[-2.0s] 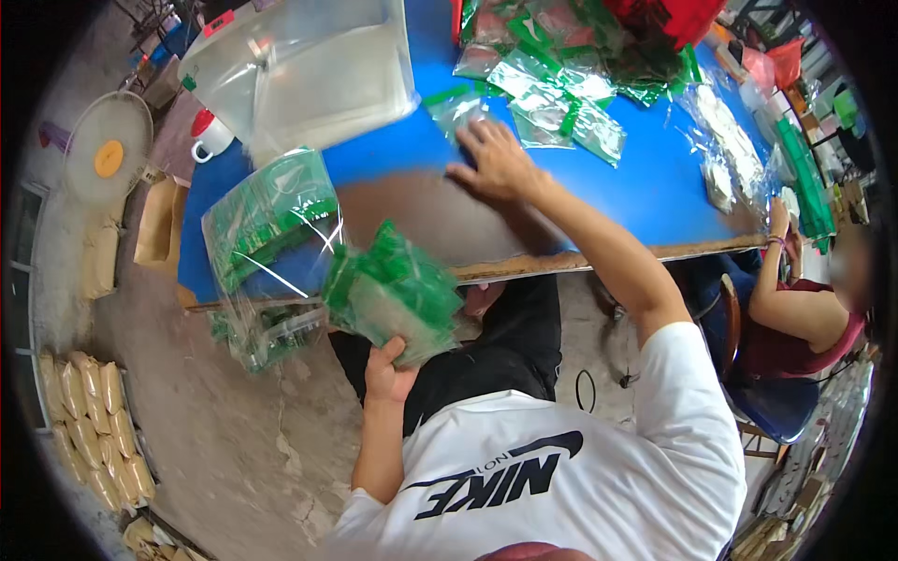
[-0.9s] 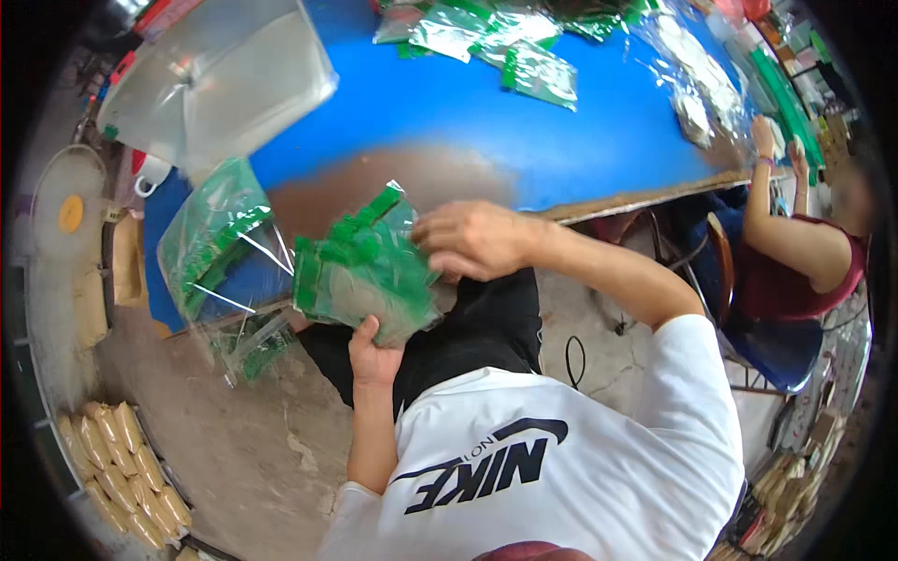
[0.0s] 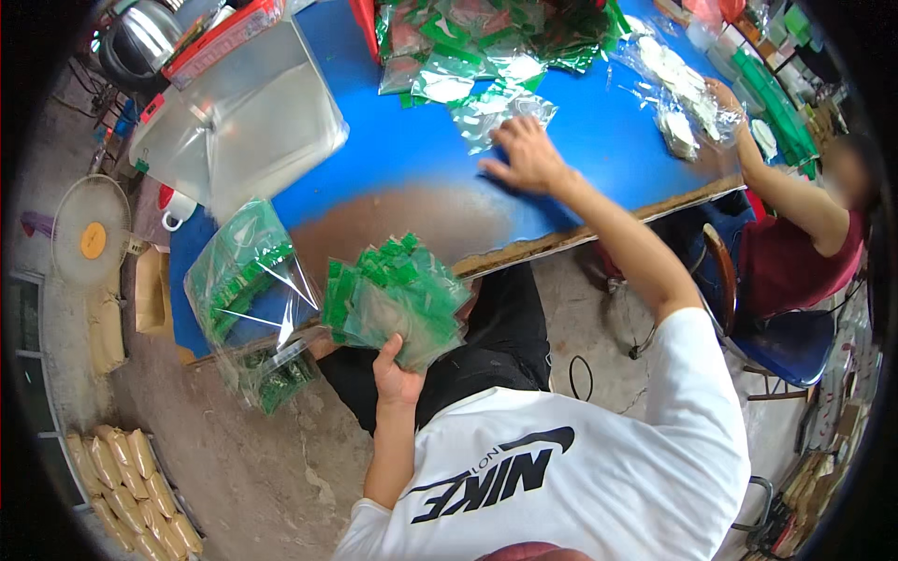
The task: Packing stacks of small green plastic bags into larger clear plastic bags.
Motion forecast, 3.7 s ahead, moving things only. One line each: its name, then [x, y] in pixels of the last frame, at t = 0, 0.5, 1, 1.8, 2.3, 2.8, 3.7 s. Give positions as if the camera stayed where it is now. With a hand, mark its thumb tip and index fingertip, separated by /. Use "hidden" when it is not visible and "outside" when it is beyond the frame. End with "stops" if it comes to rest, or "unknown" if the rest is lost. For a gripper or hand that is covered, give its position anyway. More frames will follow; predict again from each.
stack of small green plastic bags: [394, 299] [380, 297] [337, 203] [376, 198] [375, 195] [374, 214] [431, 302]
small green-topped plastic bag: [484, 119] [380, 309] hidden hidden hidden hidden hidden
left hand: [396, 336]/[393, 307] [388, 327]/[390, 302] [360, 247]/[336, 213] [401, 243]/[364, 189] [403, 234]/[361, 180] [404, 247]/[348, 187] [427, 357]/[352, 264]
right hand: [485, 165]/[495, 133] [405, 295]/[411, 223] [394, 252]/[395, 137] [402, 250]/[411, 164] [397, 247]/[400, 176] [402, 252]/[404, 194] [478, 302]/[439, 297]

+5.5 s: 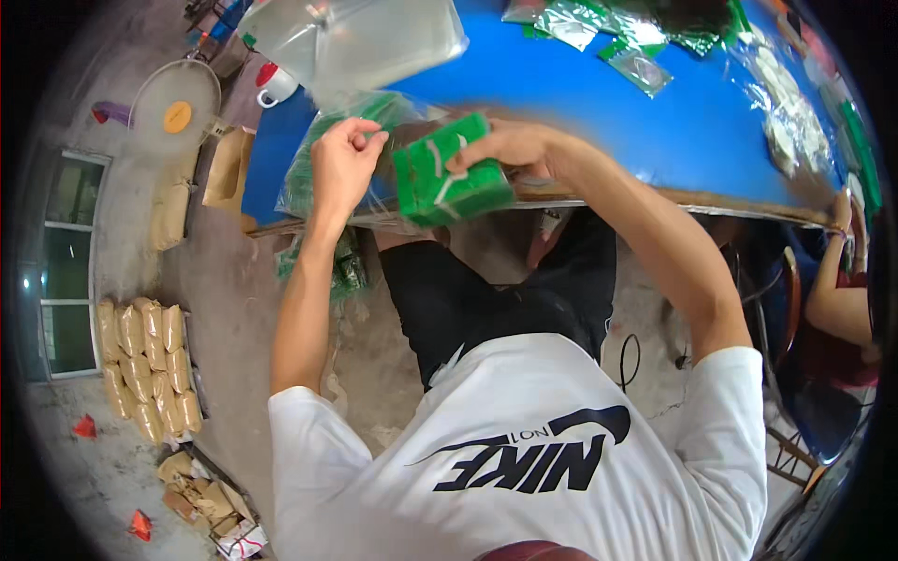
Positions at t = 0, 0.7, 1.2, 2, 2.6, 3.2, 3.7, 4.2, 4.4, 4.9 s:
stack of small green plastic bags: [449, 171] [409, 157] [386, 149] [422, 142] hidden hidden hidden hidden hidden hidden
large clear bag of green packets: [351, 157] [360, 151] [381, 164] [419, 143] [427, 146] [437, 149] [431, 149] [440, 146] stops
left hand: [381, 136]/[373, 131] [450, 110]/[440, 104] [321, 139]/[338, 131] [367, 144]/[369, 123] [366, 159]/[363, 145] [403, 161]/[386, 134] [411, 133]/[406, 107] [406, 122]/[395, 98] [432, 121]/[419, 86] [418, 123]/[410, 83]
right hand: [455, 172]/[452, 154] [390, 116]/[403, 114] [388, 116]/[417, 114] [420, 157]/[463, 104] [462, 158]/[480, 120] [496, 131]/[496, 139] [458, 99]/[466, 126] [498, 107]/[497, 123] [485, 132]/[475, 130] [462, 165]/[453, 171]

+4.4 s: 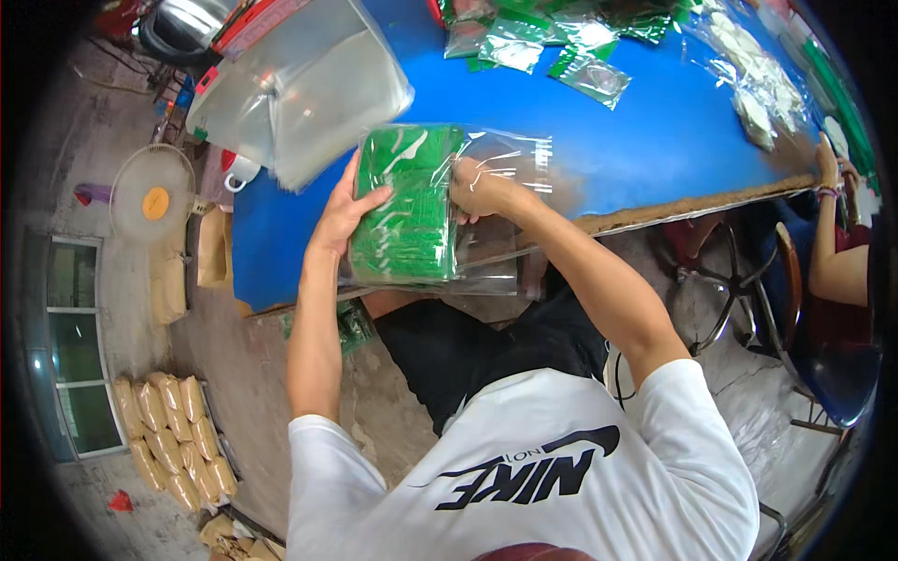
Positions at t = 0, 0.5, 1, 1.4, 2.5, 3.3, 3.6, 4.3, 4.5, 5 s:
large clear bag of green packets: [414, 203] [407, 203] [399, 195] [399, 192] [399, 197] [402, 197] [407, 196] [355, 131] [399, 167] [384, 162]
thin adhesive backing strip: hidden hidden [438, 297] [438, 297] [437, 306] [660, 294] hidden hidden hidden hidden
left hand: [391, 187]/[373, 148] [379, 190]/[364, 145] [389, 318]/[322, 295] [398, 328]/[390, 329] [354, 333]/[357, 319] [332, 266]/[328, 259] [368, 304]/[373, 292] [191, 172]/[201, 162] [256, 187]/[265, 180] [235, 167]/[249, 160]
right hand: [448, 183]/[439, 180] [429, 228]/[422, 233] [410, 282]/[395, 268] [380, 272]/[361, 259] [401, 337]/[399, 326] [678, 248]/[676, 249] [552, 216]/[532, 201] outside [466, 34]/[472, 36] [436, 12]/[438, 19]

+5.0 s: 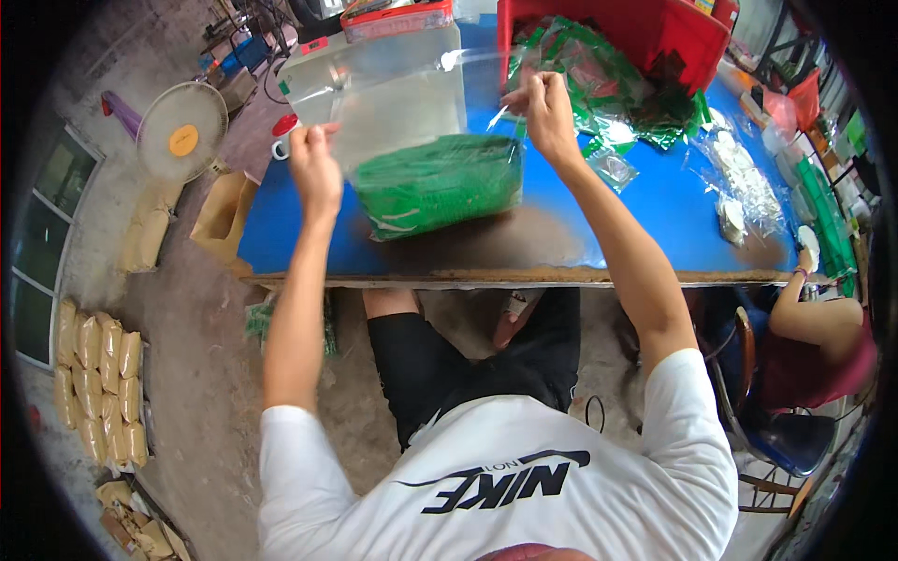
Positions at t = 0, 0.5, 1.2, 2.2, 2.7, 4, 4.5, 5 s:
large clear bag of green packets: [438, 177] [452, 239] [445, 250] [382, 334] [257, 356] hidden hidden hidden
bunch of loose green plastic bags: hidden hidden hidden hidden hidden [663, 90] [663, 90] [676, 117]
left hand: [314, 126]/[325, 128] [347, 263]/[354, 274] [401, 218]/[370, 194] [314, 329]/[349, 309] [283, 378]/[298, 360] [359, 263]/[334, 249] [365, 243]/[335, 240] [345, 257]/[325, 248]
right hand: [524, 78]/[521, 83] [553, 222]/[546, 243] [480, 199]/[491, 179] [399, 304]/[409, 248] [478, 317]/[472, 291] [561, 63]/[580, 31] [536, 97]/[562, 71] [688, 112]/[726, 153]

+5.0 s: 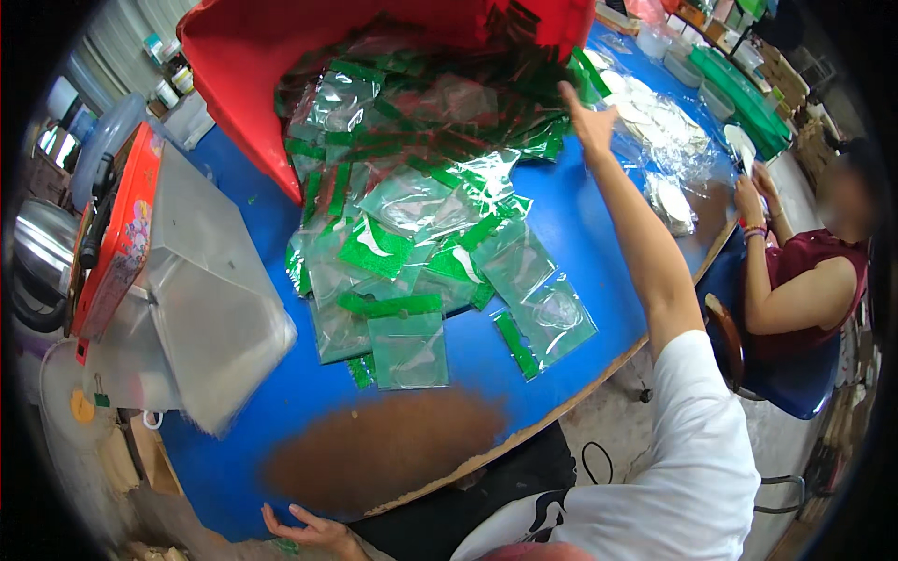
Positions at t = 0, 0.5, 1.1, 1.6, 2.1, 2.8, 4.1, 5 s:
bunch of loose green plastic bags: [550, 105] [527, 95] [540, 96] [561, 110] [594, 95] [424, 281] [386, 340] [386, 340]
small green-topped plastic bag: hidden hidden hidden hidden hidden [597, 241] [594, 251] [575, 404]
left hand: [286, 508]/[264, 506] [288, 511]/[267, 510] [292, 509]/[271, 506] [290, 502]/[270, 501] [290, 495]/[272, 495] [296, 500]/[281, 497] [293, 497]/[281, 495] [442, 485]/[448, 464]
right hand: [562, 85]/[625, 108] [518, 75]/[564, 109] [528, 104]/[533, 112] [567, 101]/[570, 104] [604, 80]/[606, 65] [396, 291]/[411, 224] [607, 252]/[610, 249] [587, 394]/[578, 370]

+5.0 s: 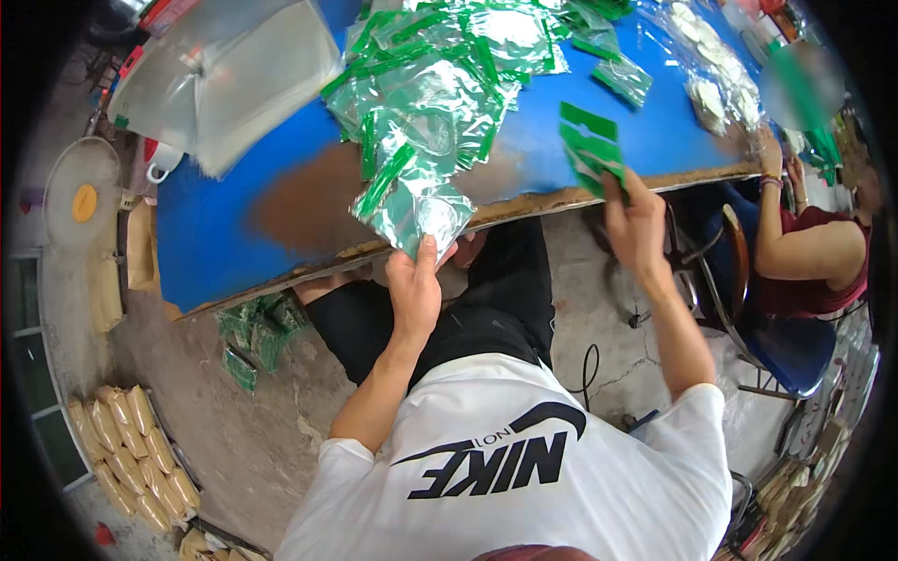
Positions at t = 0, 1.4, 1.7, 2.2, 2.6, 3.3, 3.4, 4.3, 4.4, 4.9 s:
stack of small green plastic bags: [414, 210] [373, 238] [372, 257] [370, 256] [380, 255] [341, 265] [350, 258] [378, 271] [377, 270] [379, 257]
small green-topped plastic bag: hidden hidden [409, 136] [408, 121] [386, 189] hidden hidden hidden hidden hidden
small green-topped plastic bag: hidden hidden hidden hidden hidden [378, 139] [357, 212] hidden hidden hidden
small green-topped plastic bag: hidden hidden hidden hidden hidden hidden [436, 138] [422, 168] [412, 177] [393, 237]
left hand: [431, 235]/[443, 222] [366, 264]/[392, 240] [399, 273]/[384, 251] [383, 282]/[371, 259] [400, 283]/[395, 258] [358, 286]/[348, 262] [364, 283]/[357, 261] [387, 308]/[383, 274] [390, 303]/[386, 268] [388, 288]/[383, 260]
right hand: [602, 191]/[598, 160] [434, 267]/[430, 218] [425, 217]/[404, 188] [428, 178]/[416, 138] [434, 245]/[414, 225] [401, 188]/[389, 150] [404, 260]/[378, 234] [439, 206]/[448, 150] [430, 221]/[437, 160] [434, 180]/[430, 149]

